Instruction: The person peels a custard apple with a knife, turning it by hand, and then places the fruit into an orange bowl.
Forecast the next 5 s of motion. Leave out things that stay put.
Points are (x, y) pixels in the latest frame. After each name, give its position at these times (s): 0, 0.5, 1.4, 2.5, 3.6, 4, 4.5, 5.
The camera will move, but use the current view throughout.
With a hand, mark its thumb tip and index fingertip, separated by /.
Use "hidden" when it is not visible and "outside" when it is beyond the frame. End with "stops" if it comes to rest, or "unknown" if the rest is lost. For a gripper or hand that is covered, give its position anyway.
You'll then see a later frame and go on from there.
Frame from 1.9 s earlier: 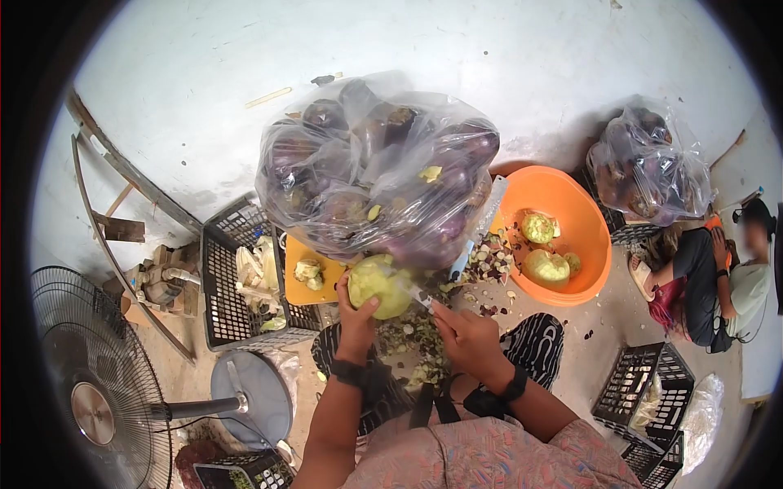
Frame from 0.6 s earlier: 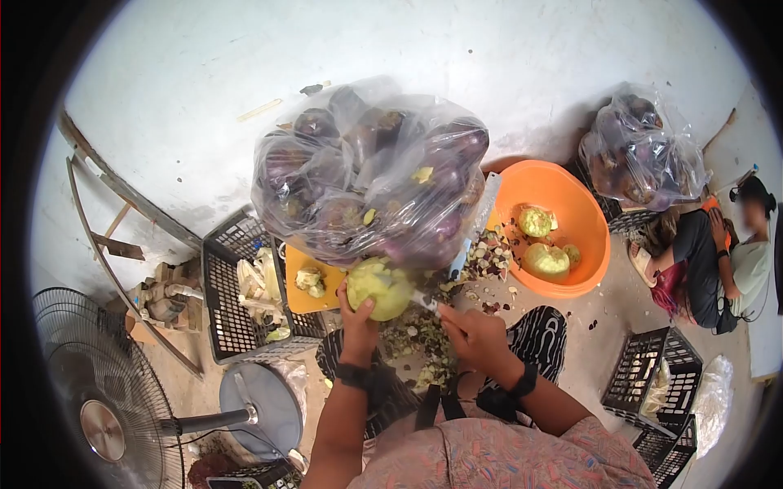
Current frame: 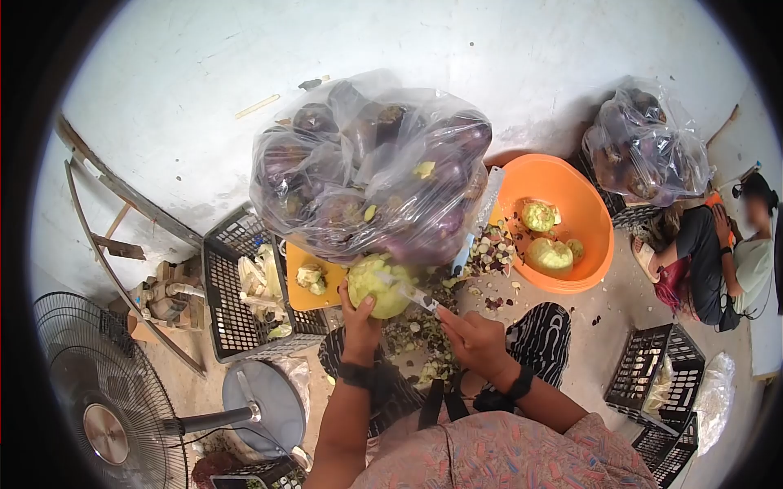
small paring knife: (418, 296) (415, 297) (421, 296) (419, 299) (414, 295) (411, 291) (410, 286) (403, 276)
right hand: (446, 327)/(440, 311) (439, 327)/(433, 310) (441, 326)/(436, 306) (445, 328)/(439, 310) (435, 319)/(428, 301) (431, 314)/(425, 295) (428, 310)/(423, 292) (418, 294)/(413, 276)

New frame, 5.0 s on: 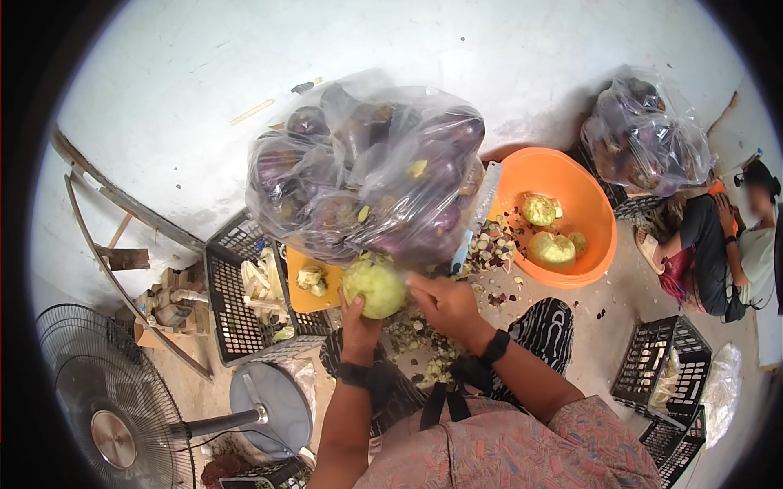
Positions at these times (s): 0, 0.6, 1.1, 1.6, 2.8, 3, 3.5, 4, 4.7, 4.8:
small paring knife: (399, 276) (411, 287) (418, 288) (419, 285) (410, 283) (408, 280) (402, 275) (419, 279) stops
right hand: (414, 294)/(409, 276) (440, 309)/(432, 294) (446, 306)/(440, 293) (448, 302)/(441, 290) (432, 303)/(426, 288) (426, 301)/(421, 285) (419, 293)/(413, 278) (441, 301)/(437, 282) (432, 302)/(428, 281) (435, 303)/(430, 282)

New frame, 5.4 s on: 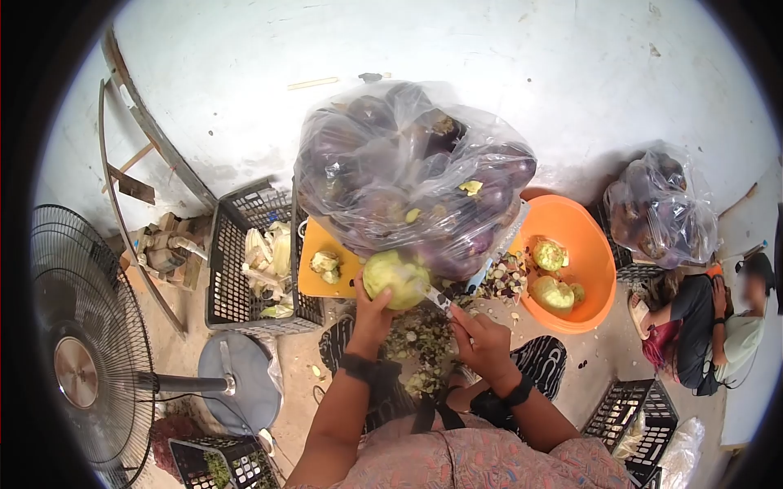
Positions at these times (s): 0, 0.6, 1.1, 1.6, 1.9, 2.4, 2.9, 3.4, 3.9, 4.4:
small paring knife: (438, 298) (431, 291) (432, 291) (425, 282) (430, 288) (431, 292) (426, 290) (425, 297) (444, 301) (421, 308)
left hand: (389, 289)/(373, 265) (389, 290)/(374, 264) (389, 289)/(375, 265) (389, 290)/(375, 265) (388, 290)/(372, 265) (386, 290)/(371, 264) (381, 287)/(373, 264) (373, 281)/(376, 261) (367, 272)/(366, 259) (356, 268)/(383, 262)
right hand: (456, 326)/(453, 307) (448, 315)/(444, 296) (449, 318)/(446, 299) (438, 305)/(434, 284) (445, 312)/(443, 293) (444, 318)/(442, 299) (435, 314)/(435, 293) (435, 319)/(437, 299) (455, 311)/(455, 299) (439, 335)/(436, 319)

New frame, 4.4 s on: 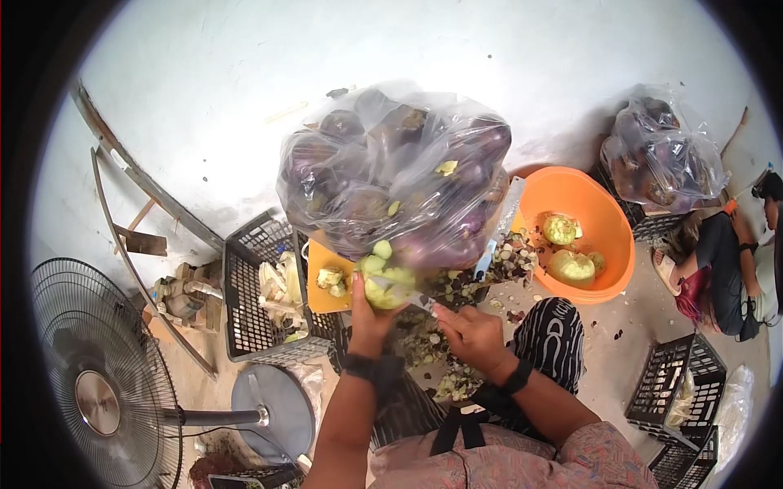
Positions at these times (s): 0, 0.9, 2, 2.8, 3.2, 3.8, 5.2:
small paring knife: (418, 300) (410, 294) (409, 284) (419, 285) (424, 292) (414, 286) (414, 291)
right hand: (443, 324)/(436, 308) (433, 318)/(425, 300) (422, 305)/(419, 285) (432, 294)/(427, 281) (443, 313)/(438, 295) (426, 300)/(423, 284) (433, 312)/(428, 294)

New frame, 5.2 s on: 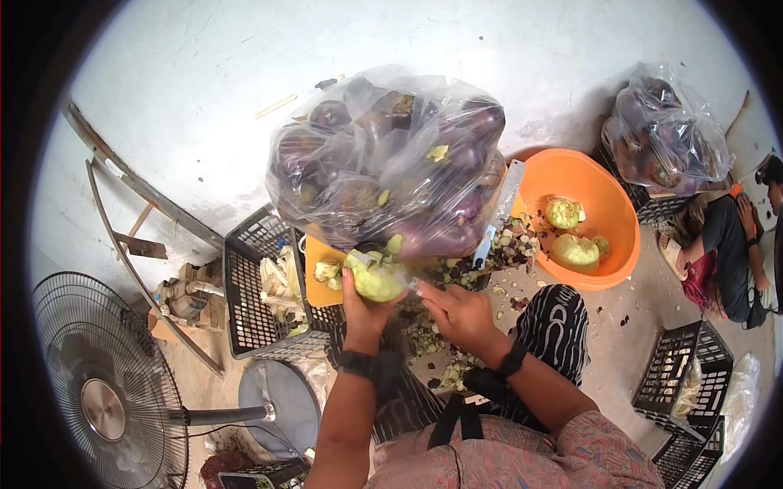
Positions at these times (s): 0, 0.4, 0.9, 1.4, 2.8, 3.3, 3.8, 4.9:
small paring knife: (407, 282) (417, 291) (407, 278) (418, 285) (402, 287) (402, 285) (401, 267) (415, 278)
right hand: (428, 304)/(422, 285) (438, 316)/(432, 296) (422, 300)/(419, 280) (433, 307)/(429, 288) (434, 313)/(427, 294) (430, 310)/(422, 291) (418, 289)/(415, 270) (435, 297)/(431, 277)

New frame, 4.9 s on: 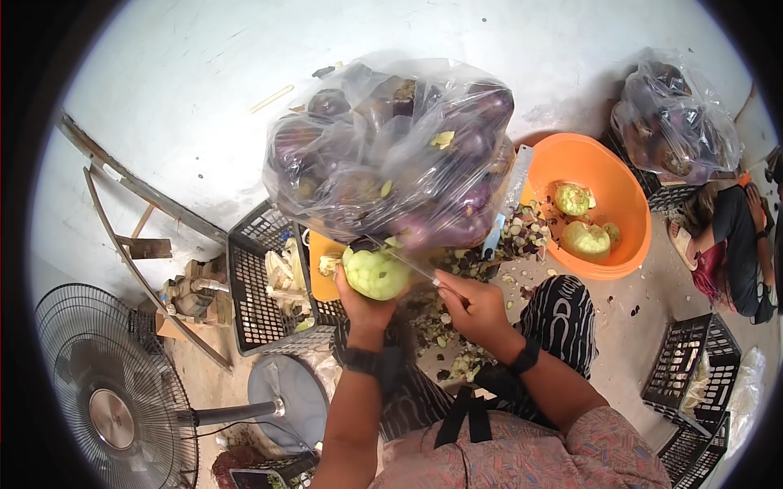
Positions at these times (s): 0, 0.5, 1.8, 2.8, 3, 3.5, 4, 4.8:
round pale green peeled fruit: (376, 270) (375, 270) (378, 270) (377, 270) (389, 285) (481, 309) (488, 306) (469, 295)
small paring knife: (422, 273) (422, 284) (444, 272) (461, 256) (468, 269) (503, 271) (520, 265) (508, 259)
left hand: (336, 266)/(372, 249) (333, 265)/(374, 245) (335, 265)/(372, 248) (331, 267)/(374, 248) (341, 271)/(392, 251) (440, 286)/(486, 280) (454, 281)/(491, 274) (426, 283)/(452, 268)
right hand: (443, 293)/(439, 272) (450, 307)/(443, 288) (467, 297)/(465, 277) (477, 280)/(481, 262) (488, 296)/(489, 274) (511, 309)/(514, 300) (520, 299)/(522, 298) (504, 291)/(495, 294)

